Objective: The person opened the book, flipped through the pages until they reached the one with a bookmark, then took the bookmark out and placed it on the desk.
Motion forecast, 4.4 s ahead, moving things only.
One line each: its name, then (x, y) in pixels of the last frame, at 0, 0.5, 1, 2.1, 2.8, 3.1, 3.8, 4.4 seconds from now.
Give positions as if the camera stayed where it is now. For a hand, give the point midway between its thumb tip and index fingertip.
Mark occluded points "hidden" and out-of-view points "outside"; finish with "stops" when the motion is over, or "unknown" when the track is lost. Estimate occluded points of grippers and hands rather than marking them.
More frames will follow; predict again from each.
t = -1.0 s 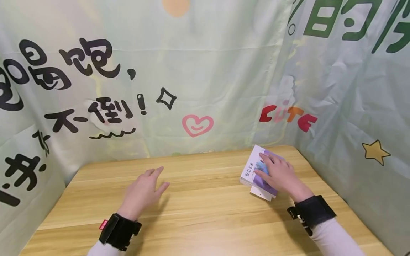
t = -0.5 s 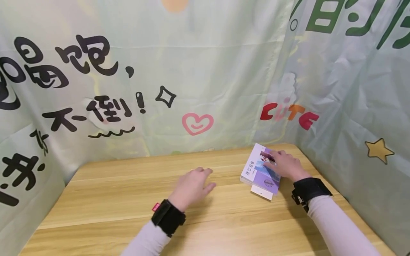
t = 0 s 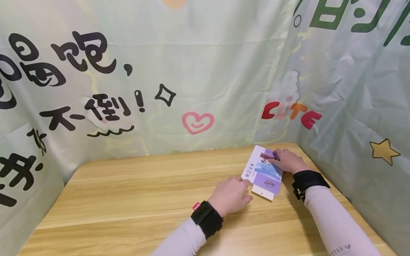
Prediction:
purple and white paperback book: (264, 170) (258, 171) (250, 172) (229, 180) (218, 191) (218, 193) (218, 193) (217, 201)
left hand: (254, 193) (256, 194) (250, 195) (221, 202) (201, 211) (198, 210) (199, 212) (191, 206)
right hand: (276, 157) (273, 161) (268, 164) (257, 179) (247, 196) (247, 192) (235, 178) (242, 190)

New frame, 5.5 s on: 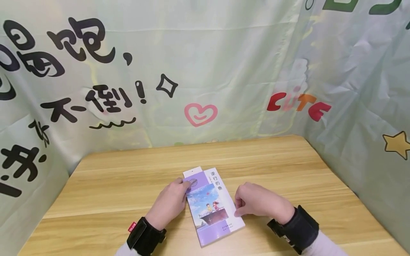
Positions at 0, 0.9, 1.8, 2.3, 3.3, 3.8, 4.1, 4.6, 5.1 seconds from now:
left hand: (191, 192) (194, 194) (195, 194) (201, 211) (209, 231) (211, 229) (214, 229) (215, 229) (217, 228)
right hand: (242, 215) (237, 228) (238, 228) (237, 223) (229, 178) (225, 175) (227, 175) (229, 174) (231, 173)

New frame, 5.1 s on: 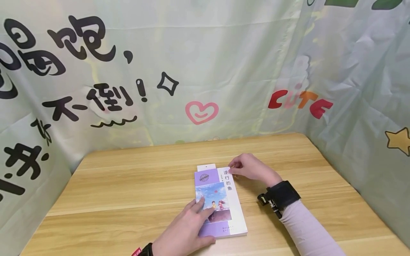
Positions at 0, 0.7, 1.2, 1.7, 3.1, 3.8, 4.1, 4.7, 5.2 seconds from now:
purple and white paperback book: (218, 201) (219, 201) (218, 201) (218, 200) (217, 202) (216, 202) (216, 203) (213, 202) (206, 201)
left hand: (219, 226) (219, 226) (219, 223) (217, 213) (208, 193) (203, 188) (201, 187) (193, 185) (184, 186)
right hand: (232, 171) (233, 169) (232, 170) (229, 172) (215, 183) (209, 189) (207, 190) (203, 194) (201, 198)

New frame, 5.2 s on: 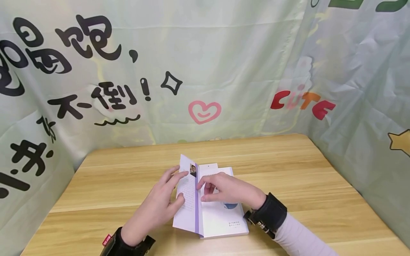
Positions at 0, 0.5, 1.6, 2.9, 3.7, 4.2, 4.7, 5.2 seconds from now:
left hand: (187, 185) (184, 186) (184, 191) (186, 196) (189, 197) unknown
right hand: (203, 196) (208, 192) (224, 180) (229, 176) (229, 176) (233, 176) (234, 175) (236, 172)

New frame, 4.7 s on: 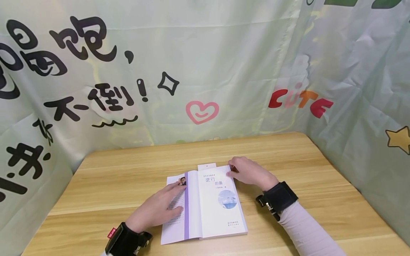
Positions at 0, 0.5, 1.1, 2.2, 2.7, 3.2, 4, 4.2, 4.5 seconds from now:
left hand: (187, 198) (190, 199) (189, 201) (183, 200) (183, 200) (183, 199) (180, 199) stops
right hand: (232, 175) (234, 171) (235, 170) (230, 178) (224, 183) (218, 189) (212, 195) (210, 195) (208, 197)

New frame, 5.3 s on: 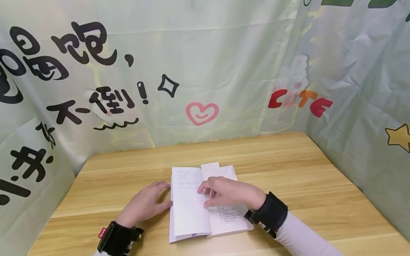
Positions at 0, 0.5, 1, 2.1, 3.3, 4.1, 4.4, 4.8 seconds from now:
left hand: (174, 196) (172, 194) (167, 188) (192, 203) stops
right hand: (205, 202) (204, 203) (203, 204) (203, 203) (229, 176) stops

